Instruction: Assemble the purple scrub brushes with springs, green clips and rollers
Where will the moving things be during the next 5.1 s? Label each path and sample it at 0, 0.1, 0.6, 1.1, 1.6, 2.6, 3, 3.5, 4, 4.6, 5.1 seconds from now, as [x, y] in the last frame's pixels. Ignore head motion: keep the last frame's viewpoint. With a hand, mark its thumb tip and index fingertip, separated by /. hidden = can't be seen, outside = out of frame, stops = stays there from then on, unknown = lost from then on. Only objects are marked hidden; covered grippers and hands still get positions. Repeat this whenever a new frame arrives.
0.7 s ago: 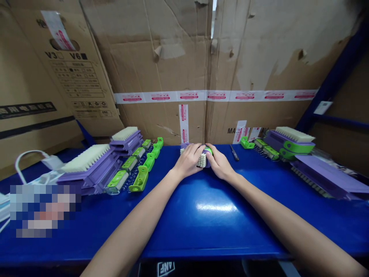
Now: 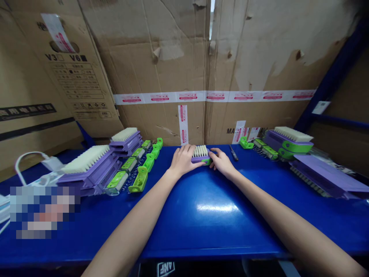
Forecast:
green end cap: [206, 162] [207, 161] [206, 162] [206, 161] [206, 161] [206, 161] [206, 161] [205, 161] [204, 160] [210, 158] [214, 156]
left hand: [205, 164]/[197, 147] [204, 164]/[196, 148] [204, 164]/[196, 149] [200, 161]/[194, 146] [200, 160]/[194, 147] [200, 160]/[195, 148] [200, 161]/[194, 147] [201, 160]/[195, 147] [200, 159]/[195, 148] [202, 160]/[196, 148] [198, 158]/[194, 148]
right hand: [209, 152]/[208, 149] [209, 152]/[208, 149] [209, 155]/[208, 149] [210, 155]/[209, 149] [210, 154]/[209, 147] [210, 154]/[208, 146] [210, 155]/[208, 146] [210, 155]/[207, 146] [207, 160]/[200, 148] [213, 156]/[208, 143] [239, 145]/[239, 134]

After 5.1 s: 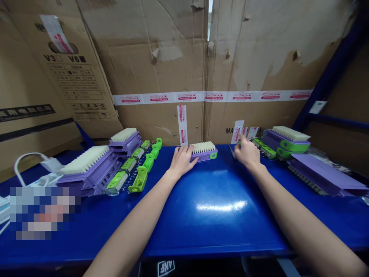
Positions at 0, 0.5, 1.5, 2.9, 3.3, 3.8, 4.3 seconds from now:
flat green clip plate: [268, 149] hidden hidden [221, 149] [222, 150] [223, 148] [217, 150]
beige roller in clear holder: [266, 153] hidden hidden [221, 154] [222, 154] [222, 154] [221, 151]
right hand: [238, 145]/[238, 134] [263, 149]/[264, 143] [263, 152]/[267, 149] [224, 150]/[224, 145] [222, 153]/[220, 148] [226, 148]/[225, 145] [222, 149]/[217, 144]

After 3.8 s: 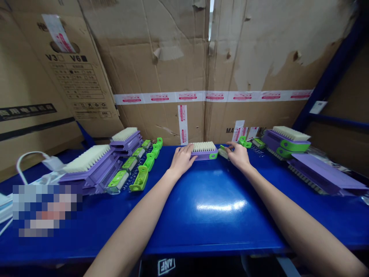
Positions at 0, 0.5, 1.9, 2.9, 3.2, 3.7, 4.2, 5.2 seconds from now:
flat green clip plate: [224, 148] [217, 149] [217, 156] [218, 159] stops
left hand: [196, 156]/[195, 146] [198, 156]/[193, 149] [198, 161]/[203, 149] [204, 161]/[197, 148] stops
right hand: [226, 148]/[225, 144] [222, 148]/[217, 144] [221, 154]/[217, 149] [227, 149]/[224, 146] [225, 154]/[224, 146] [226, 153]/[226, 146] [235, 147]/[235, 145] [260, 148]/[261, 145]

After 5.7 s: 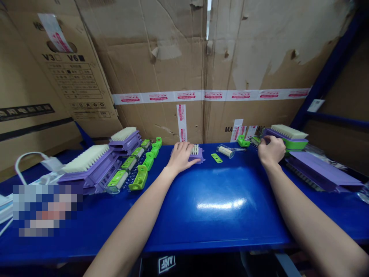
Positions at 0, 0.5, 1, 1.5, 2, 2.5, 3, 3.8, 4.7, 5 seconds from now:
purple scrub brush with white bristles: [191, 153] [191, 151] [184, 144] stops
metal coil spring: hidden [252, 137] [217, 140] [205, 150] [211, 147] [222, 143] [223, 143] [222, 146] stops
left hand: [200, 160]/[195, 147] [198, 157]/[191, 145] [194, 155]/[191, 150] [203, 156]/[201, 151] [202, 159]/[203, 155] [202, 160]/[202, 152] [207, 161]/[205, 156] [206, 159]/[206, 159] [206, 156]/[203, 158] [208, 157]/[203, 158]
right hand: [263, 140]/[264, 137] [255, 135]/[253, 132] [229, 138]/[226, 137] [206, 154]/[208, 153] [202, 158]/[200, 153] [209, 150]/[211, 155] [207, 149]/[208, 152] [203, 156]/[206, 151] stops

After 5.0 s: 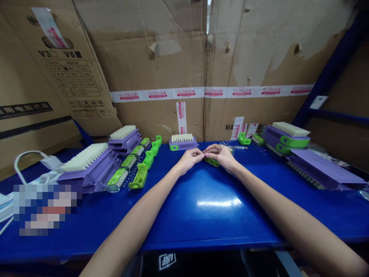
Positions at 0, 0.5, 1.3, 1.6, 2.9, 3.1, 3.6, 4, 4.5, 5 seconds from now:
flat green clip plate: [212, 162] [212, 162] [212, 162] [212, 162] [202, 153] [201, 149] [202, 153] [202, 155] [199, 152] [201, 150]
metal coil spring: [221, 145] [221, 145] [222, 145] [221, 145] [222, 145] [222, 145] [221, 146] [218, 148] [214, 153] [215, 152]
left hand: [208, 155]/[203, 157] [210, 154]/[206, 156] [206, 150]/[204, 153] [205, 150]/[204, 153] [202, 155]/[199, 152] [202, 150]/[196, 151] [206, 158]/[202, 146] [204, 154]/[202, 148] [203, 153]/[198, 145] [206, 152]/[200, 145]

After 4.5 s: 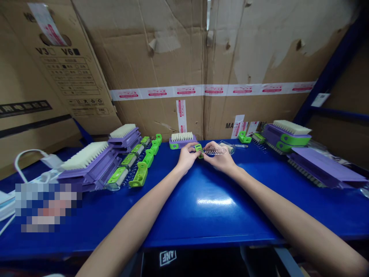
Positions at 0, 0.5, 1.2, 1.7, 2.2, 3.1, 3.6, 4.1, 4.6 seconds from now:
flat green clip plate: [199, 150] [200, 148] [200, 148] [198, 152] [200, 150] [201, 156] stops
left hand: [203, 152]/[198, 144] [206, 151]/[200, 143] [204, 151]/[201, 144] [202, 154]/[202, 144] [204, 154]/[202, 142] [206, 155]/[206, 147] stops

